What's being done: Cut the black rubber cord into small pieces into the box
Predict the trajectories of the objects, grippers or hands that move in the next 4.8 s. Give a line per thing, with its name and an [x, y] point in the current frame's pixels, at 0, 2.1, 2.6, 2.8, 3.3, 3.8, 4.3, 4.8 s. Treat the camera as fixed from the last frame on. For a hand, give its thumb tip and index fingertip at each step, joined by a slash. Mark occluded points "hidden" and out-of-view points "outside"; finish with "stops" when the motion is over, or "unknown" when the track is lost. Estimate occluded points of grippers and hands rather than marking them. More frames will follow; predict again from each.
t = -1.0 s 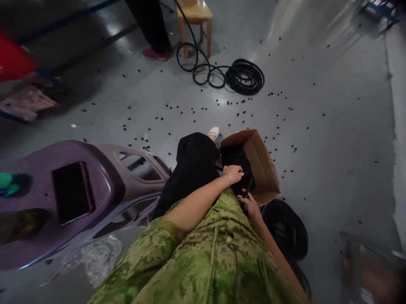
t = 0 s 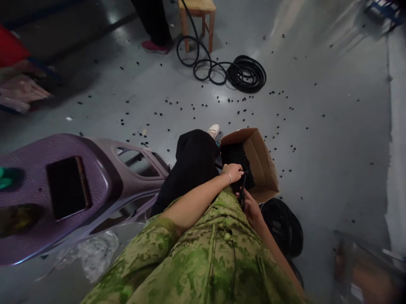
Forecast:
left hand: [243, 172]/[242, 172] [244, 176]/[244, 177] [244, 178]/[244, 179] [244, 180]/[244, 181] [243, 178]/[243, 179] [243, 182]/[242, 184] stops
right hand: [241, 199]/[241, 188] [240, 191]/[241, 188] [242, 190]/[241, 187] unknown

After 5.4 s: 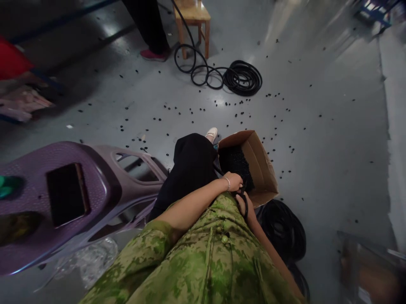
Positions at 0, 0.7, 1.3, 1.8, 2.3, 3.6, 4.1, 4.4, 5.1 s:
black-handled scissors: [243, 198] [240, 195] [240, 196] [238, 191] [241, 194] [240, 190] stops
left hand: [241, 186]/[239, 188] [243, 181]/[241, 182] [242, 180]/[238, 181] [243, 181]/[238, 181] [241, 181]/[241, 182] [240, 179]/[238, 180] [237, 178]/[235, 180] [238, 177]/[235, 179] [239, 174]/[238, 176]
right hand: [237, 194]/[235, 192] [235, 192]/[234, 191] [235, 198]/[234, 189] [232, 195]/[232, 185] [240, 206]/[233, 191] [238, 200]/[236, 191] [237, 199]/[235, 192] [238, 199]/[235, 190] [239, 205]/[235, 189]

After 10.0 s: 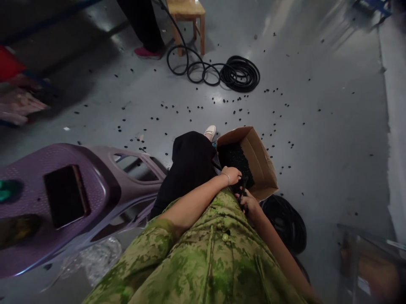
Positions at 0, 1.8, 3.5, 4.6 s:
right hand: [242, 202]/[238, 186] [239, 190]/[237, 191] stops

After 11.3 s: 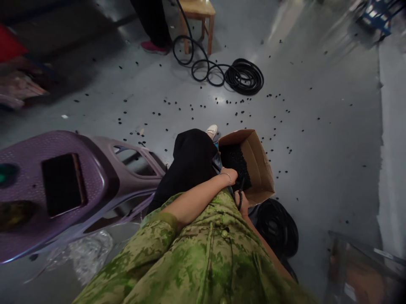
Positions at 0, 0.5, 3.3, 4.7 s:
left hand: [233, 183]/[234, 182] [236, 180]/[235, 180] [239, 177]/[238, 175] [237, 183]/[235, 182]
right hand: [236, 192]/[235, 194] [235, 193]/[237, 190] [234, 196]/[232, 201] [233, 195]/[231, 201]

